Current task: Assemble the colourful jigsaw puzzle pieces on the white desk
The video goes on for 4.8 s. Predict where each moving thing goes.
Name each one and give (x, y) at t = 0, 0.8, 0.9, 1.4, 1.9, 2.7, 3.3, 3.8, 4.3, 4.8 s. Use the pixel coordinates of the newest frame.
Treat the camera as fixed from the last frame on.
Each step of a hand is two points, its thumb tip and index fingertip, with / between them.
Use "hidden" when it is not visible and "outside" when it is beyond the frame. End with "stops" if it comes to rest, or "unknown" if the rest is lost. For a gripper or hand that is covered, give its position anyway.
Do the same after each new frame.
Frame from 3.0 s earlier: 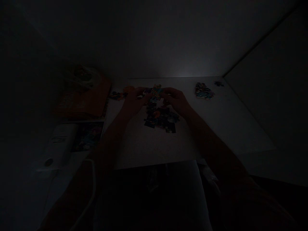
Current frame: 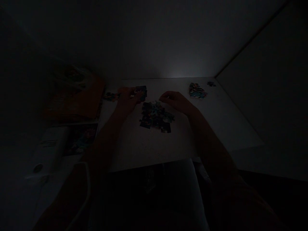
orange puzzle piece: (122, 90) (122, 90) (122, 90) (122, 90) (122, 90) (122, 90) (122, 90) (130, 97) (131, 91) hidden
dark teal puzzle piece: (141, 92) (142, 89) (145, 91) (133, 106) hidden hidden hidden hidden hidden hidden
left hand: (141, 93)/(140, 92) (141, 90)/(140, 91) (143, 93)/(141, 90) (136, 88)/(133, 90) (134, 108)/(125, 105) (132, 98)/(131, 94) (136, 99)/(131, 97) (135, 100)/(127, 93) (132, 98)/(132, 85) (145, 103)/(151, 101)
right hand: (159, 99)/(161, 101) (156, 100)/(164, 104) (157, 99)/(163, 102) (157, 101)/(162, 102) (158, 97)/(164, 98) (159, 99)/(162, 99) (159, 100)/(161, 100) (158, 100)/(160, 100) (158, 101)/(160, 101) (152, 97)/(154, 103)

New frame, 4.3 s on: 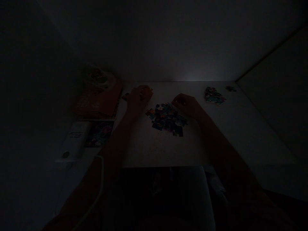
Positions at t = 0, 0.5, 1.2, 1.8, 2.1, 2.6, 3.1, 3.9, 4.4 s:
orange puzzle piece: (146, 92) hidden hidden (159, 93) (161, 93) (161, 92) (165, 92) (196, 83) hidden
red and teal puzzle piece: hidden (164, 100) (170, 95) (183, 80) (185, 77) (177, 88) (172, 104) stops
left hand: (146, 99)/(147, 87) (159, 105)/(165, 103) (167, 102)/(164, 100) (156, 94)/(151, 93) (158, 93)/(151, 94) (157, 93)/(151, 94) (160, 94)/(156, 97) (157, 92)/(154, 90) (161, 93)/(156, 92)
right hand: (171, 103)/(173, 103) (166, 99)/(168, 105) (171, 94)/(173, 100) (184, 83)/(182, 91) (189, 82)/(186, 87) (186, 83)/(184, 89) (170, 94)/(171, 98) (200, 82)/(199, 90) (188, 86)/(187, 89)

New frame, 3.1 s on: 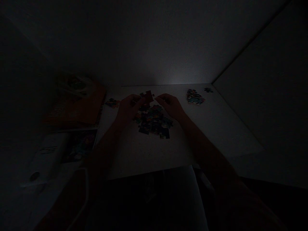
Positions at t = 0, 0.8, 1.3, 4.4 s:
orange puzzle piece: (147, 97) (177, 87) hidden hidden
left hand: (145, 99)/(141, 101) (141, 97)/(139, 95) (145, 98)/(141, 97) (126, 98)/(124, 96)
right hand: (154, 98)/(156, 102) (181, 85)/(181, 93) (170, 90)/(170, 92) (200, 85)/(203, 89)

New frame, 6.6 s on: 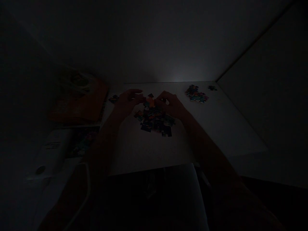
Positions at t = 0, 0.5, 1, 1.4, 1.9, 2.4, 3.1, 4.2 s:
orange and black puzzle piece: (151, 101) (195, 87) (195, 89) (194, 91) (193, 94) hidden hidden hidden
dark patterned puzzle piece: (114, 99) (120, 100) (126, 101) (129, 99) (150, 101) hidden hidden hidden
orange puzzle piece: hidden hidden hidden hidden hidden hidden (148, 101) (197, 92)
left hand: (141, 97)/(139, 93) (129, 101)/(124, 99) (131, 105)/(121, 101) (131, 103)/(128, 97) (144, 94)/(145, 97) unknown
right hand: (154, 99)/(156, 102) (200, 87)/(199, 91) unknown

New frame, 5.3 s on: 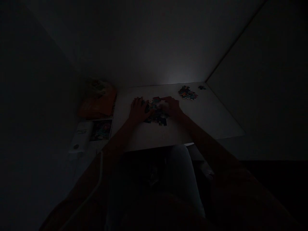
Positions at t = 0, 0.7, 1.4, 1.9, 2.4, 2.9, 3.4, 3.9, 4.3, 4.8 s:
left hand: (152, 110)/(147, 101) (137, 121)/(123, 113) (143, 126)/(136, 115) (140, 123)/(135, 113) (140, 120)/(134, 112) (140, 119)/(134, 112) (139, 118)/(134, 112) (143, 123)/(134, 112) stops
right hand: (160, 105)/(160, 100) (172, 127)/(171, 117) (169, 130)/(169, 118) (163, 124)/(161, 115) (167, 115)/(167, 108) (160, 114)/(163, 106) (149, 128)/(150, 117) (157, 118)/(158, 109) (160, 122)/(163, 112) (152, 123)/(154, 112)

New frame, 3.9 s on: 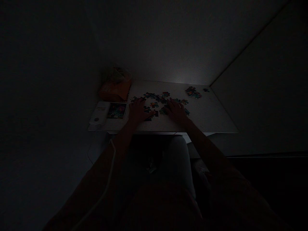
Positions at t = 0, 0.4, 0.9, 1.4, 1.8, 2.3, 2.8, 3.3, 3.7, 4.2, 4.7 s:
light blue puzzle piece: (186, 112) (186, 112) (186, 112) (186, 112) (193, 112) (195, 110) stops
right hand: (165, 109)/(166, 102) (166, 113)/(169, 105) (160, 113)/(162, 104) (167, 119)/(166, 110) (173, 117)/(174, 109) (162, 116)/(162, 110) (159, 119)/(156, 110) (162, 109)/(160, 103) (159, 94)/(159, 91) (155, 96)/(158, 90) (144, 99)/(142, 94)

